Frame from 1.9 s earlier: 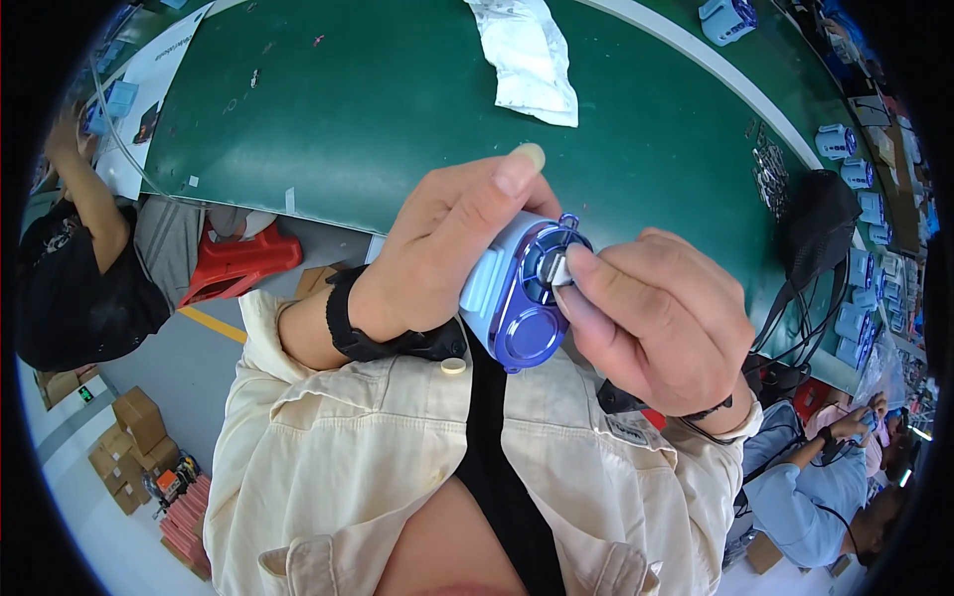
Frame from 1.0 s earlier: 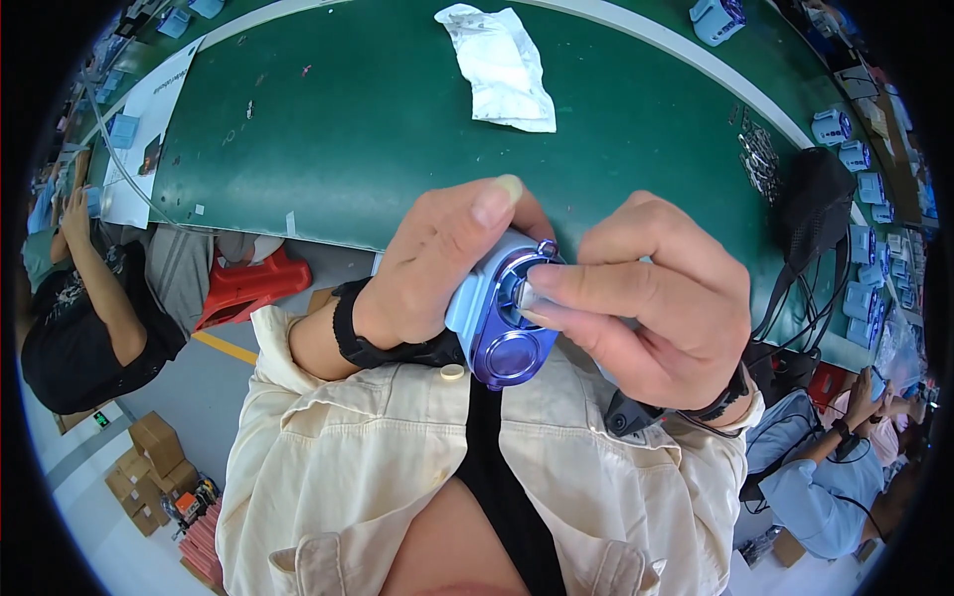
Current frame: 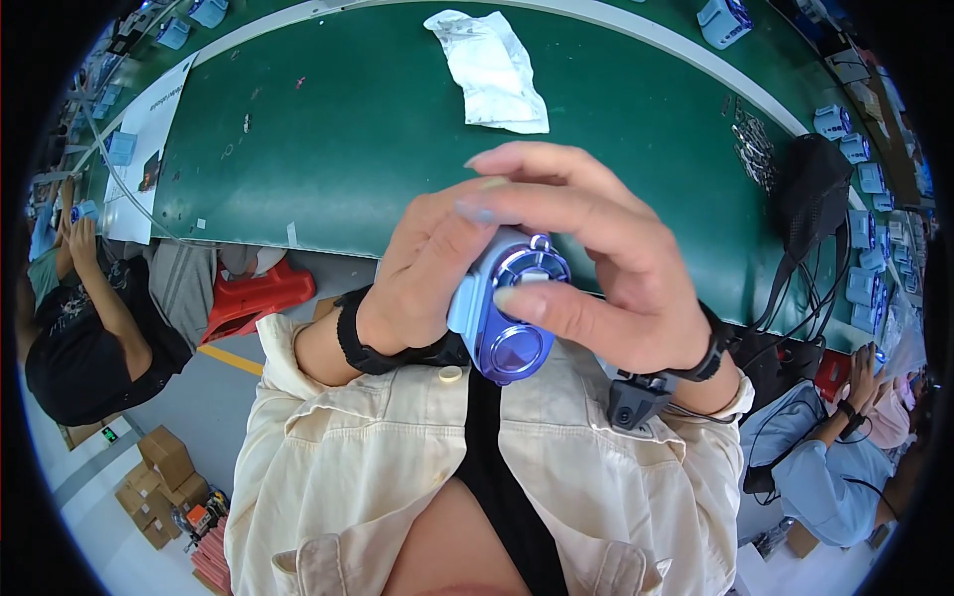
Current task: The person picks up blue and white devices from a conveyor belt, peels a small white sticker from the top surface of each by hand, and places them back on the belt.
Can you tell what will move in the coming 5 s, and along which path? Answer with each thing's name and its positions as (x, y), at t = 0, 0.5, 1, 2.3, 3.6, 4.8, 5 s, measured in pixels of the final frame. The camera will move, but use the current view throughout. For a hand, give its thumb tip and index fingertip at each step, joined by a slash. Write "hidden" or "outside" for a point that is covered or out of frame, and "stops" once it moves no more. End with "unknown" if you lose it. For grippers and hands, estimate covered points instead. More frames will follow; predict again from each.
blue device with purple top: (510, 305) (536, 191) (801, 55) (838, 109) stops
blue device with purple top: hidden outside outside (504, 221) (500, 200) (503, 209) (506, 213)
left hand: (477, 194)/(527, 234) (486, 135)/(527, 133) (397, 78)/(445, 56) (527, 292)/(513, 103) (549, 230)/(470, 130) (548, 233)/(462, 147) (547, 244)/(471, 151)
right hand: (516, 293)/(481, 232) (508, 270)/(506, 129) (778, 56)/(814, 51) (585, 205)/(550, 124) (539, 218)/(521, 152) (570, 165)/(469, 110) (550, 181)/(477, 116)

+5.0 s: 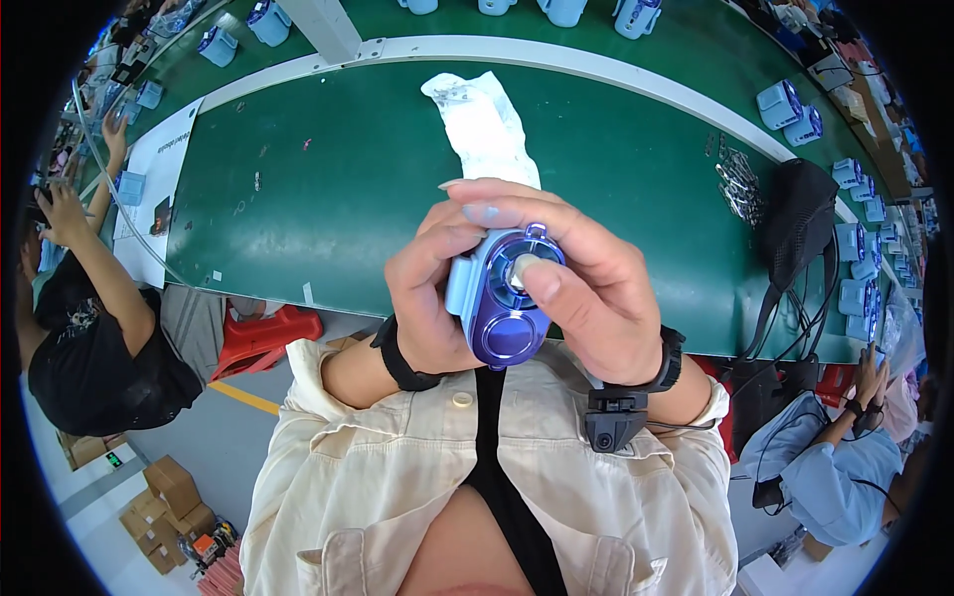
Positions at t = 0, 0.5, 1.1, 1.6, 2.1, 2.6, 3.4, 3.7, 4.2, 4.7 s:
blue device with purple top: (504, 295) (509, 292) (697, 55) (727, 81) (774, 134) stops
blue device with purple top: (638, 15) (638, 15) (638, 15) (638, 15) (579, 117) (471, 270) (519, 354) (527, 367) (530, 370) (534, 362)
left hand: (542, 310)/(472, 238) (564, 319)/(481, 226) (542, 253)/(422, 150) (485, 213)/(388, 137) (530, 252)/(449, 121) (537, 323)/(467, 202) (465, 396)/(548, 283) stops
right hand: (541, 274)/(476, 211) (540, 309)/(491, 189) (675, 61)/(718, 29) (661, 15)/outside (631, 186)/(558, 38) (574, 303)/(554, 235) (557, 327)/(545, 297) (570, 345)/(561, 306) (584, 329)/(578, 292) (577, 352)/(571, 315)

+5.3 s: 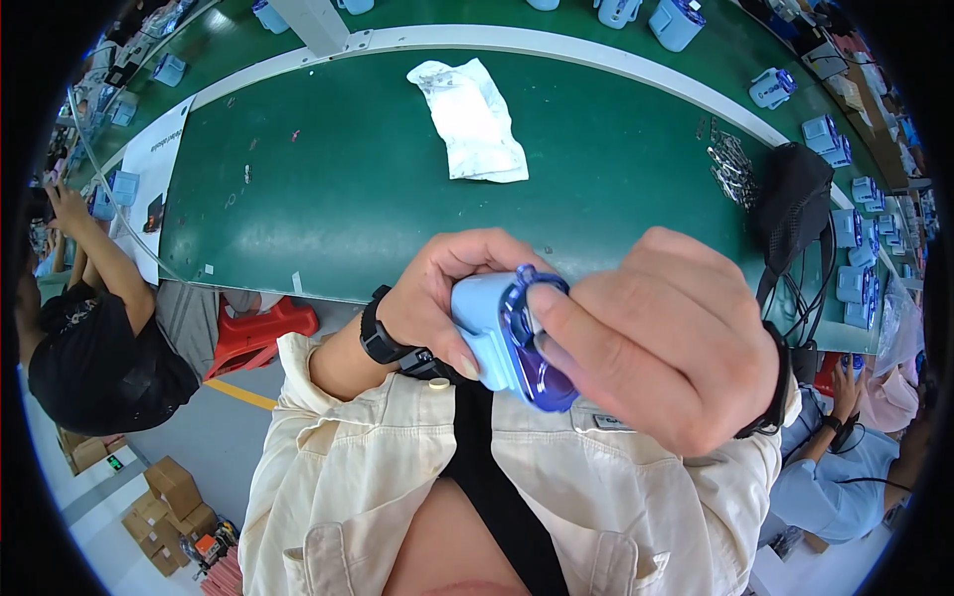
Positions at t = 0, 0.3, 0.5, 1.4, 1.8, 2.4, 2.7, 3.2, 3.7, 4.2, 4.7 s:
blue device with purple top: (514, 337) (516, 270) (536, 283) (526, 316) (545, 333) (542, 335) (538, 328) (543, 344) (542, 335) (493, 308) (475, 357)
left hand: (455, 384)/(533, 265) (510, 363)/(500, 222) (541, 358)/(507, 202) (544, 327)/(539, 226) (554, 353)/(565, 248) (555, 371)/(572, 259) (558, 371)/(568, 255) (550, 353)/(562, 276) (530, 391)/(568, 278) (444, 201)/(518, 210) (459, 230)/(522, 259)
right hand: (579, 343)/(559, 289) (516, 356)/(510, 265) (537, 362)/(505, 297) (550, 382)/(546, 344) (563, 381)/(556, 349) (564, 389)/(553, 357) (555, 402)/(551, 347) (540, 392)/(563, 240) (552, 364)/(539, 248) (511, 318)/(502, 244) (491, 349)/(474, 305)

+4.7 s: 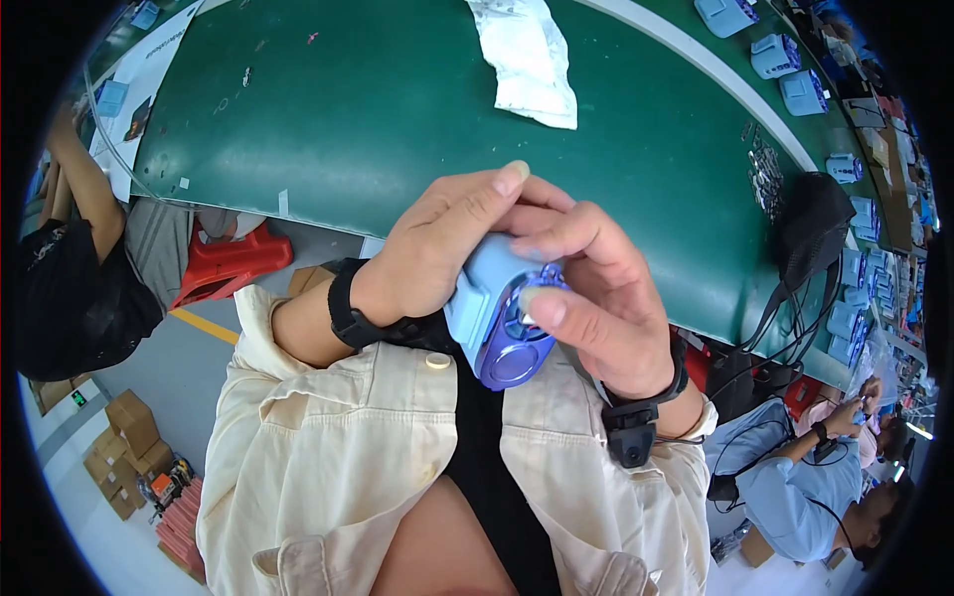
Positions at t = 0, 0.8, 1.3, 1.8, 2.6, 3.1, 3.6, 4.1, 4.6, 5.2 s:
blue device with purple top: (504, 313) (524, 313) (516, 316) (516, 283) (612, 131) outside (768, 20) stops
blue device with purple top: hidden hidden hidden hidden outside outside outside outside (291, 24) (296, 28)
blue device with purple top: (803, 92) (803, 92) (803, 92) (803, 92) (803, 92) (803, 92) (803, 92) (894, 138) (641, 52) (638, 62)
blue device with purple top: (726, 15) (726, 15) (726, 15) (726, 15) (726, 15) (726, 15) (726, 15) (726, 15) (726, 15) (786, 72)
left hand: (512, 160)/(566, 210) (520, 372)/(584, 228) (529, 326)/(590, 246) (538, 291)/(583, 210) (597, 216)/(557, 33) (651, 27)/outside outside outside (311, 42)/(284, 1) unknown
right hand: (536, 307)/(521, 251) (582, 306)/(536, 258) (558, 298)/(542, 236) (561, 258)/(529, 199) (513, 217)/(605, 44) (687, 11)/outside (821, 113)/(846, 113) (840, 138)/(859, 140) (614, 98)/(651, 36) (770, 72)/(791, 86)

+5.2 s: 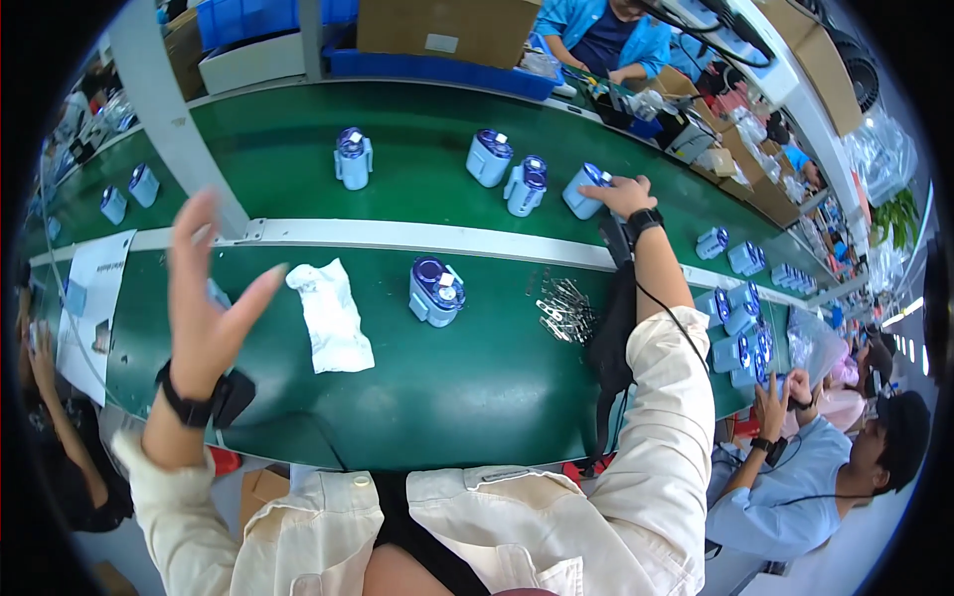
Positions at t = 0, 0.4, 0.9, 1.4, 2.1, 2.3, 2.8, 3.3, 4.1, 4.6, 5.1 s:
blue device with purple top: (218, 297) (218, 297) (218, 297) (186, 295) (173, 307) stops
blue device with purple top: (586, 191) (599, 193) (470, 162) (218, 300) (207, 303) stops
blue device with purple top: hidden hidden hidden (223, 242) (228, 263) stops
blue device with purple top: (489, 156) (489, 156) (489, 156) (489, 156) (517, 165) (409, 188) (311, 391) (327, 425) (339, 434) (341, 438) (344, 452)
left hand: (271, 271)/(212, 190) (382, 287)/(353, 210) (246, 352)/(179, 314) (204, 315)/(166, 269) (237, 371)/(181, 326) (304, 380)/(246, 291) (352, 417)/(302, 337) (366, 434)/(303, 376) (382, 465)/(325, 381) (379, 460)/(329, 383) (379, 465)/(337, 403)
right hand: (579, 193)/(607, 187) (591, 197)/(620, 193) (497, 181)/(509, 125) (239, 320)/(227, 268) (516, 173)/(531, 127) (458, 210)/(436, 119) (369, 431)/(357, 375) (339, 432)/(334, 416) (348, 422)/(336, 405) (335, 431)/(339, 405) (330, 453)/(312, 381)

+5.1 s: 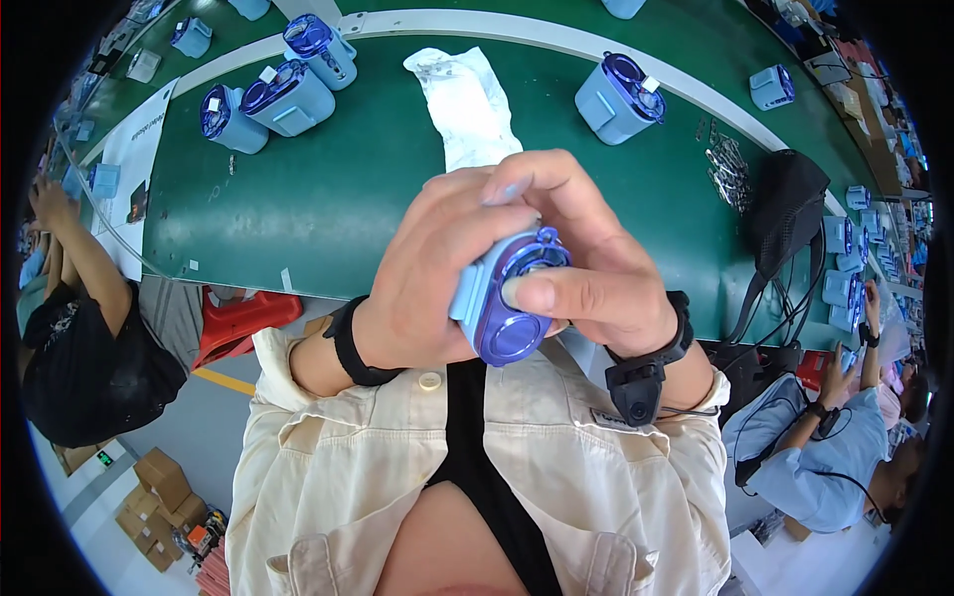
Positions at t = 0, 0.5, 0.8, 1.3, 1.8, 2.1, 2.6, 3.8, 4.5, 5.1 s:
blue device with purple top: (510, 295) (507, 278) (509, 270) (504, 196) outside outside stops
blue device with purple top: (625, 6) (625, 6) (625, 6) (625, 6) (625, 6) outside (526, 272) (506, 270) (496, 265) (503, 270)
left hand: (546, 318)/(534, 214) (546, 313)/(518, 196) (544, 310)/(519, 189) (551, 267)/(434, 112) (494, 230)/(372, 98) (495, 224)/(399, 93) (513, 370)/(572, 166) (544, 312)/(496, 181) (539, 314)/(506, 191) (540, 312)/(504, 181)
right hand: (532, 298)/(488, 177) (523, 248)/(487, 172) (533, 236)/(485, 168) (489, 261)/(504, 80) (566, 1)/outside (658, 12)/outside (566, 310)/(470, 167) (523, 266)/(523, 196) (519, 237)/(471, 159) (508, 241)/(456, 173)

